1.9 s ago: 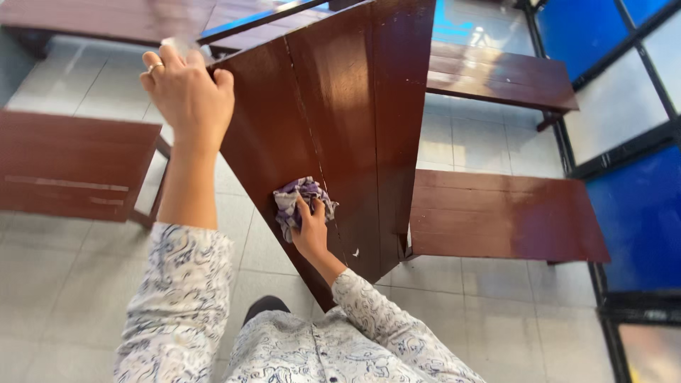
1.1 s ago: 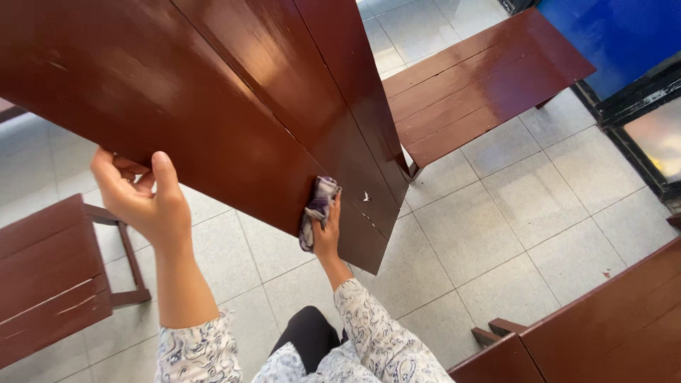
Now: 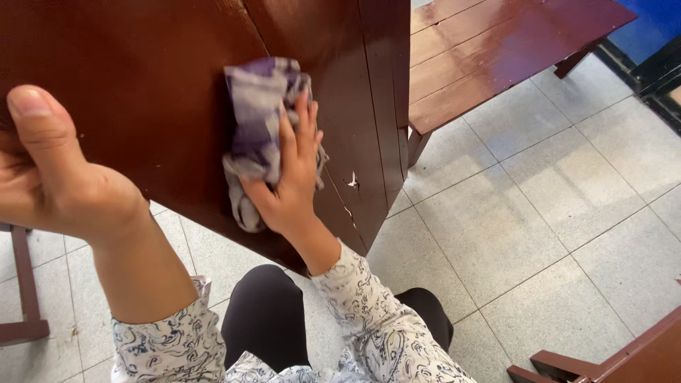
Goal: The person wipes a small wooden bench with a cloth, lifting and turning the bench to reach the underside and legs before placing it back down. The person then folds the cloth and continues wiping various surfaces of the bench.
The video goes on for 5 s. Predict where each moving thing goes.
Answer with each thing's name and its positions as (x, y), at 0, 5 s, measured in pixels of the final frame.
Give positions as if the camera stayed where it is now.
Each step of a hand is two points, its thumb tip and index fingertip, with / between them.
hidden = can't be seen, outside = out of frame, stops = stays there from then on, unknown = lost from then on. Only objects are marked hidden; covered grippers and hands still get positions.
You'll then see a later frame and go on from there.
purple and grey checked cloth: (268, 133) (380, 55)
right hand: (257, 179)/(287, 119) (386, 30)/(398, 22)

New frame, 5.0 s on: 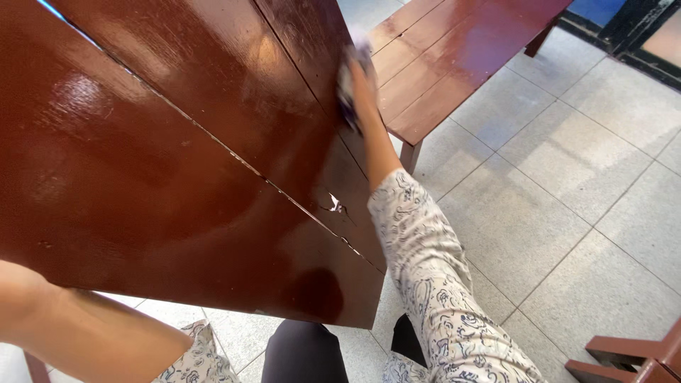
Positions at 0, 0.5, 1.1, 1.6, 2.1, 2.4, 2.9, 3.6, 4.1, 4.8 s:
small brown wooden bench: hidden hidden (189, 151) (122, 147) (91, 165) (68, 136) outside hidden hidden hidden
purple and grey checked cloth: (354, 85) (325, 173) (330, 212) (279, 19) outside (355, 111) outside hidden outside outside
right hand: (354, 62)/(364, 51) (331, 176)/(337, 150) (321, 221)/(335, 189) (276, 41)/outside outside (351, 80)/(364, 63) outside unknown

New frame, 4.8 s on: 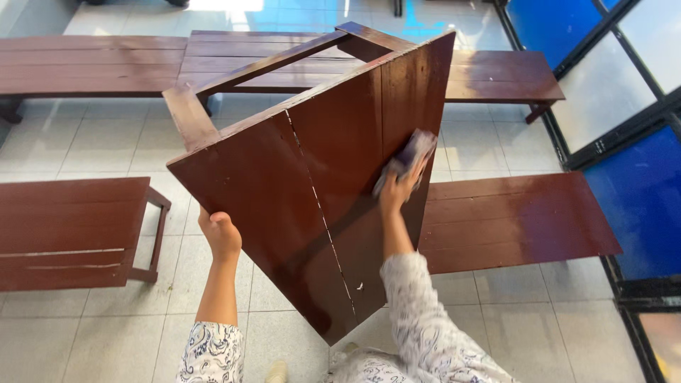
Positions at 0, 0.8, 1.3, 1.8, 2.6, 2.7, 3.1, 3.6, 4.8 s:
small brown wooden bench: (330, 170) (318, 171) (333, 182) (346, 196) (340, 222) (346, 226) (380, 229) (370, 214) (372, 138)
purple and grey checked cloth: (406, 162) (386, 173) (318, 141) (393, 212) (367, 272) (377, 285) (430, 273) (470, 337) (328, 221)
left hand: (216, 218)/(216, 183) (208, 181)/(213, 172) (205, 218)/(213, 225) (217, 245)/(224, 202) (283, 329)/(260, 268) (296, 339)/(267, 274) (230, 303)/(207, 251) (194, 201)/(226, 177) (322, 109)/(367, 109)
right hand: (393, 168)/(420, 153) (378, 167)/(401, 166) (304, 170)/(312, 132) (393, 208)/(414, 202) (355, 285)/(369, 266) (363, 294)/(376, 276) (405, 291)/(413, 281) (413, 353)/(428, 352) (336, 206)/(337, 233)

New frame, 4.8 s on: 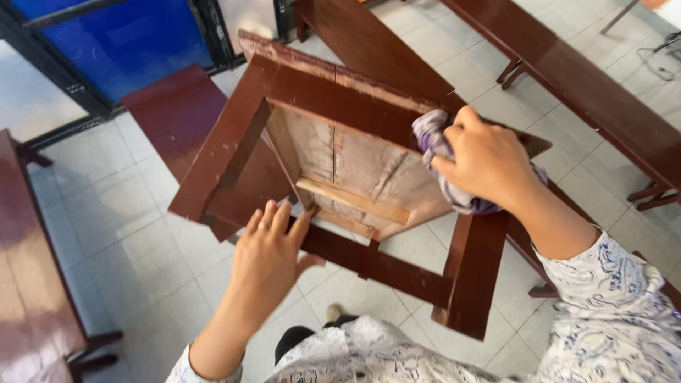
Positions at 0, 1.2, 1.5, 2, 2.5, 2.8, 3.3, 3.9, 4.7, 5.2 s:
small brown wooden bench: (346, 181) (328, 155) (330, 159) (305, 165) (342, 161) (340, 157) (325, 150) (322, 168) (311, 163) (340, 176)
purple and grey checked cloth: (452, 160) (405, 147) (509, 205) (300, 97) (203, 181) (233, 134) (249, 100) (325, 235) (500, 346) (477, 265)
left hand: (325, 265)/(303, 212) (294, 256)/(303, 219) (297, 254)/(304, 218) (296, 252)/(292, 217) (307, 257)/(307, 239) (299, 251)/(292, 231) (290, 249)/(285, 230) (215, 235)/(204, 219) (232, 242)/(229, 224) (368, 288)/(373, 247)
right hand: (437, 162)/(455, 149) (393, 157)/(404, 138) (500, 202)/(511, 189) (290, 100)/(284, 69) (217, 197)/(185, 198) (244, 159)/(224, 142) (244, 120)/(232, 101) (330, 268)/(309, 241) (493, 350)/(496, 312) (476, 292)/(469, 259)

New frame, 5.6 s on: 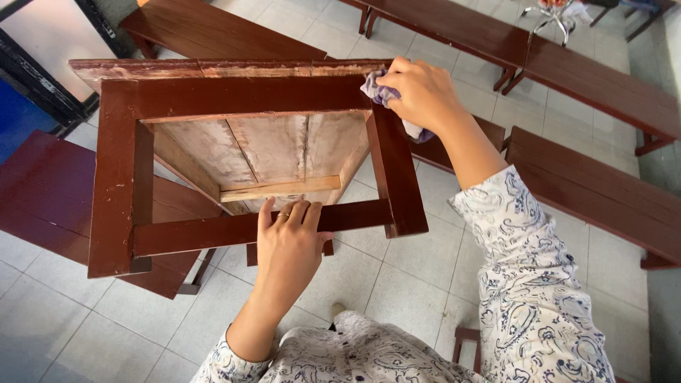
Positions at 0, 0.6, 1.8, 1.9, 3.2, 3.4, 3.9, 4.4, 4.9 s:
small brown wooden bench: (261, 154) (259, 156) (238, 168) (231, 167) (287, 168) (295, 164) (299, 228) (317, 285) (339, 301)
purple and grey checked cloth: (388, 98) (423, 233) (373, 250) (420, 238) (419, 162) (417, 227) (429, 252) (376, 227) (391, 254)
left hand: (328, 233)/(316, 204) (328, 243)/(312, 202) (290, 240)/(278, 196) (234, 223)/(300, 187) (348, 238)/(332, 210) (346, 244)/(328, 212) (344, 345)/(322, 312) outside/(337, 369) (439, 353)/(382, 325)
right hand: (392, 102)/(379, 88) (430, 252)/(418, 224) (377, 245)/(376, 219) (429, 225)/(427, 198) (418, 161)/(414, 143) (420, 224)/(414, 205) (432, 253)/(440, 228) (381, 223)/(378, 208) (394, 266)/(394, 238)

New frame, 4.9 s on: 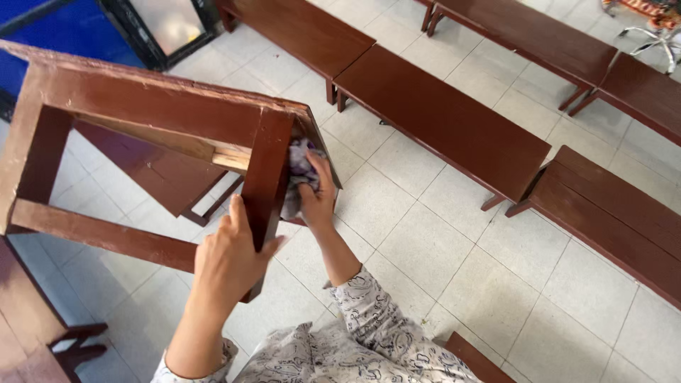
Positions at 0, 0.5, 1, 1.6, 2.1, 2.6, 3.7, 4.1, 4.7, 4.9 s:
small brown wooden bench: (181, 144) (181, 161) (170, 173) (176, 140) (132, 169) (123, 215) (337, 339) (402, 358) (411, 381) (406, 368)
purple and grey checked cloth: (301, 173) (319, 203) (309, 214) (338, 193) (287, 242) (266, 330) outside outside outside outside
left hand: (281, 242)/(232, 195) (264, 286)/(229, 251) (263, 295)/(225, 259) (275, 255)/(237, 218) (261, 314)/(230, 236) outside outside outside outside (309, 376)/(315, 379)
right hand: (305, 188)/(305, 158) (323, 195)/(329, 176) (315, 204)/(322, 187) (352, 184)/(350, 166) (241, 257)/(297, 244) (219, 316)/(276, 311) (537, 367)/(577, 370) outside outside outside

